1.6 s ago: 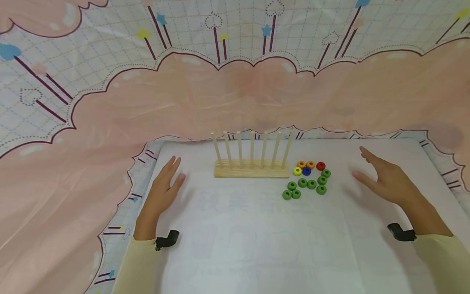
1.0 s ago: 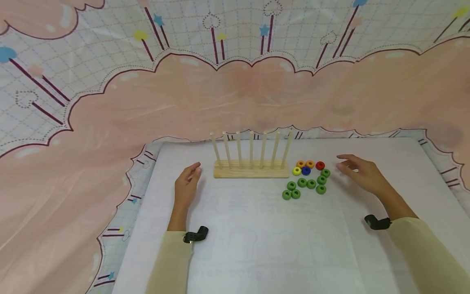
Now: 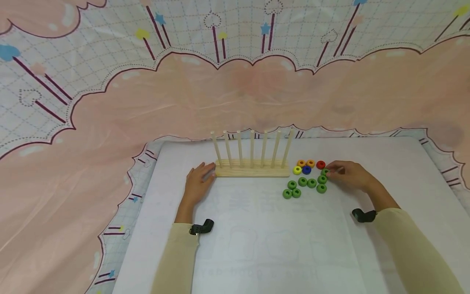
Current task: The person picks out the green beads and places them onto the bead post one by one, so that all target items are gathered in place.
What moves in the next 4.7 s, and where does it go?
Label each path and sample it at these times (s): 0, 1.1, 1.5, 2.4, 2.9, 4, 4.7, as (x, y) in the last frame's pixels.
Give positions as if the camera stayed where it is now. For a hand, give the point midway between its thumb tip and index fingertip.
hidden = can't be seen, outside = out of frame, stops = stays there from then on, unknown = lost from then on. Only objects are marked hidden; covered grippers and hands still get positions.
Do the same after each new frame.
green wooden bead: (325, 172) (328, 168) (324, 158) (318, 142) (321, 139) (300, 125) (278, 126)
right hand: (320, 172) (322, 168) (317, 157) (311, 141) (313, 138) (293, 126) (272, 127)

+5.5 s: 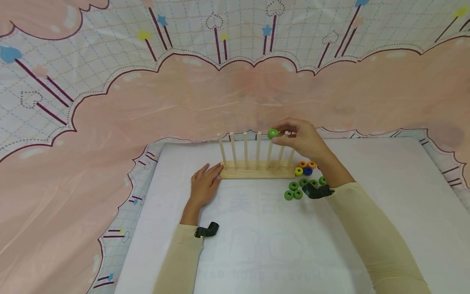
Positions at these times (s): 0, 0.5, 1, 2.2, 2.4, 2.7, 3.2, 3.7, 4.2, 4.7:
green wooden bead: (273, 133) (273, 136) (272, 136) (267, 168) stops
right hand: (267, 134) (267, 137) (267, 137) (297, 142) (308, 151) (316, 158) (321, 173) (319, 179) stops

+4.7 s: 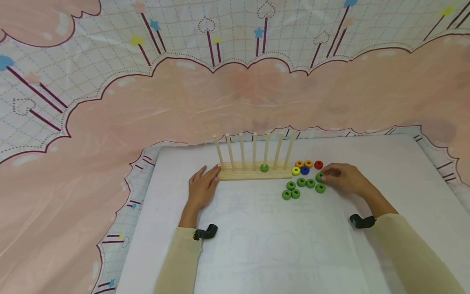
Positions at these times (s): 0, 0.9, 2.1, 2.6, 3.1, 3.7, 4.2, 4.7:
green wooden bead: (320, 176) (318, 160) (291, 126) (276, 126) (271, 129) (267, 133) stops
right hand: (315, 176) (314, 159) (287, 126) (272, 125) (266, 129) (262, 133) stops

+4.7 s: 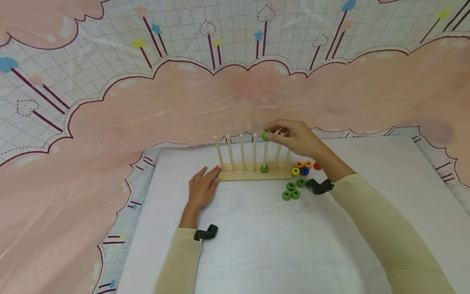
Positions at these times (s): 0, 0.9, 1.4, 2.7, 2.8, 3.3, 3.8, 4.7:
green wooden bead: (267, 135) (267, 135) (267, 135) (264, 165) stops
right hand: (261, 135) (261, 134) (261, 135) (266, 134) (269, 135) (292, 142) (311, 158) (316, 178)

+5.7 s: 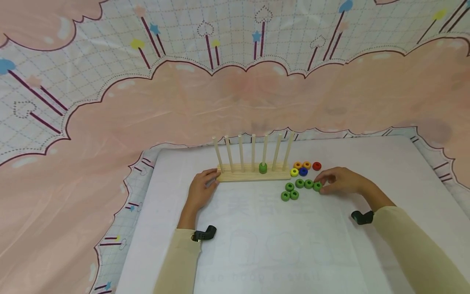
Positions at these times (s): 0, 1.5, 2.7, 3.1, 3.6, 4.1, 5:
green wooden bead: (318, 186) (317, 175) (308, 139) (293, 129) (274, 128) (266, 129) (267, 134)
right hand: (311, 187) (311, 176) (302, 140) (286, 130) (268, 129) (261, 132) (261, 137)

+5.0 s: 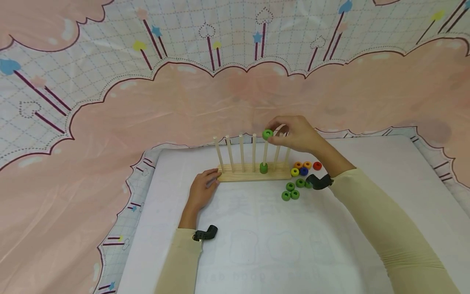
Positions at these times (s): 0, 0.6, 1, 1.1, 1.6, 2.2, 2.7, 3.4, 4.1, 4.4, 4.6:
green wooden bead: (267, 134) (268, 138) (268, 137) (266, 149) (264, 164) stops
right hand: (261, 137) (262, 140) (262, 139) (262, 138) (266, 138) (288, 150) (300, 166) (306, 183) stops

